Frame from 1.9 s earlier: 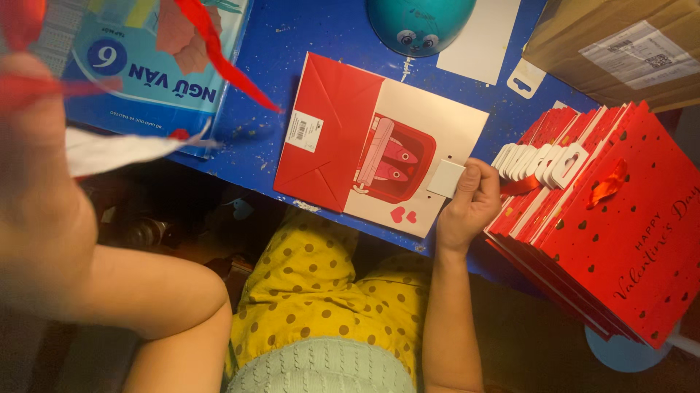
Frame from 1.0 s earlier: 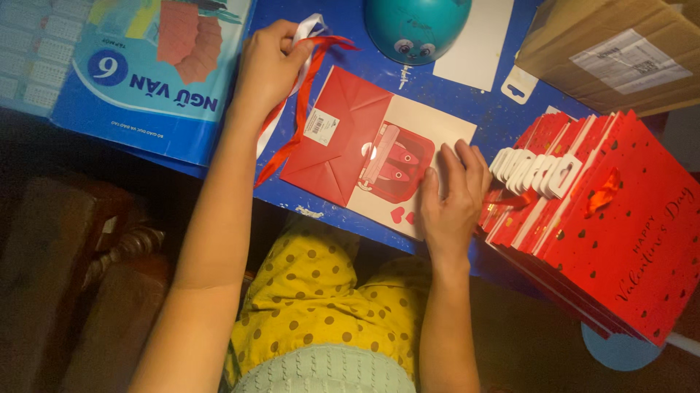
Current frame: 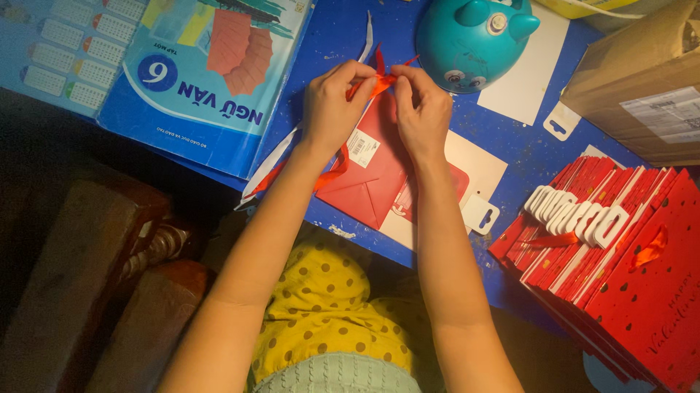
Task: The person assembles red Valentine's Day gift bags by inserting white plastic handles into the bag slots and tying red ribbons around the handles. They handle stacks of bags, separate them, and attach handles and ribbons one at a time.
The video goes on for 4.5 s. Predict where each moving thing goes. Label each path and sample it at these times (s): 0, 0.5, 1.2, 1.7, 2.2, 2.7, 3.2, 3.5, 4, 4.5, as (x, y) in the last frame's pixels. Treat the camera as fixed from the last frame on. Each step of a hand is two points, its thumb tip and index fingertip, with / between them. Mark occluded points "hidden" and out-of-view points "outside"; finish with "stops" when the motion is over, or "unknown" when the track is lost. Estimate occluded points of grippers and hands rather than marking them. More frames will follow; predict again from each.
cream and red gift bag: (402, 177) (402, 177) (402, 177) (402, 177) (402, 177) (402, 177) (414, 196) (411, 192) (400, 191) (412, 216)
pair of red ribbons: (361, 109) (369, 121) (383, 120) (378, 122) (369, 113) (329, 119) (333, 138) stops
pair of white ribbons: (284, 147) (352, 99) (337, 43) (300, 60) (272, 103) stops
blue textbook: (202, 76) (202, 76) (215, 76) (175, 61) stops
left hand: (375, 78)/(370, 73) (359, 74)/(360, 63) (362, 52)/(345, 28) (300, 49)/(299, 47) (384, 141)/(375, 92) (309, 185)/(302, 165) (449, 246)/(459, 225) (480, 271)/(495, 219) (424, 231)/(433, 207) (394, 259)/(392, 241)
right hand: (403, 75)/(397, 70) (423, 65)/(423, 63) (426, 57)/(428, 50) (412, 67)/(405, 58) (422, 66)/(415, 32) (376, 83)/(387, 48) (519, 219)/(509, 196) (483, 302)/(482, 270) (475, 283)/(497, 263) (482, 275)/(488, 276)

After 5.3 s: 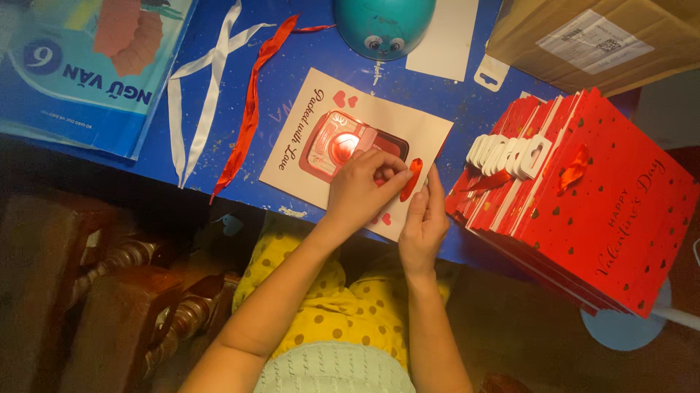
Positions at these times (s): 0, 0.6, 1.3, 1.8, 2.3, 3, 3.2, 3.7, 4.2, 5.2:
single red ribbon handle: (411, 179) (410, 185) (364, 156) (367, 152) (355, 154) (350, 154) (351, 155) (351, 155) (350, 155) (339, 151)
left hand: (408, 176)/(400, 171) (399, 203)/(395, 206) (338, 162)/(355, 135) (412, 223)/(404, 186) (394, 189)/(390, 180) (390, 194)/(388, 193) (390, 196)/(378, 195) (389, 199)/(379, 198) (388, 198)/(385, 192) (372, 170)/(369, 147)
right hand: (419, 192)/(432, 166) (416, 188)/(427, 158) (416, 179)/(432, 153) (449, 188)/(464, 153) (419, 186)/(416, 176) (400, 196)/(402, 192) (398, 197)/(402, 193) (400, 203)/(404, 195) (397, 202)/(401, 195) (412, 191)/(414, 182)

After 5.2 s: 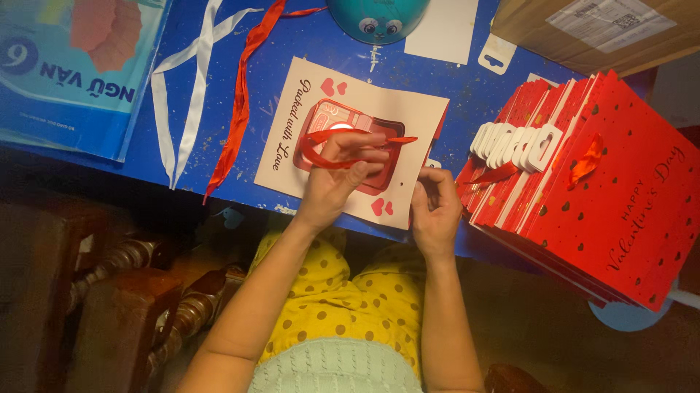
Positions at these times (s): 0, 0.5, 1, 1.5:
single red ribbon handle: (334, 144) (348, 137) stops
left hand: (369, 163)/(366, 138) (398, 148)/(397, 124) (397, 151)/(393, 147) (390, 144)/(388, 137)
right hand: (412, 183)/(415, 173) (410, 184)/(408, 165) (429, 145)/(435, 110) (412, 149)/(409, 135)

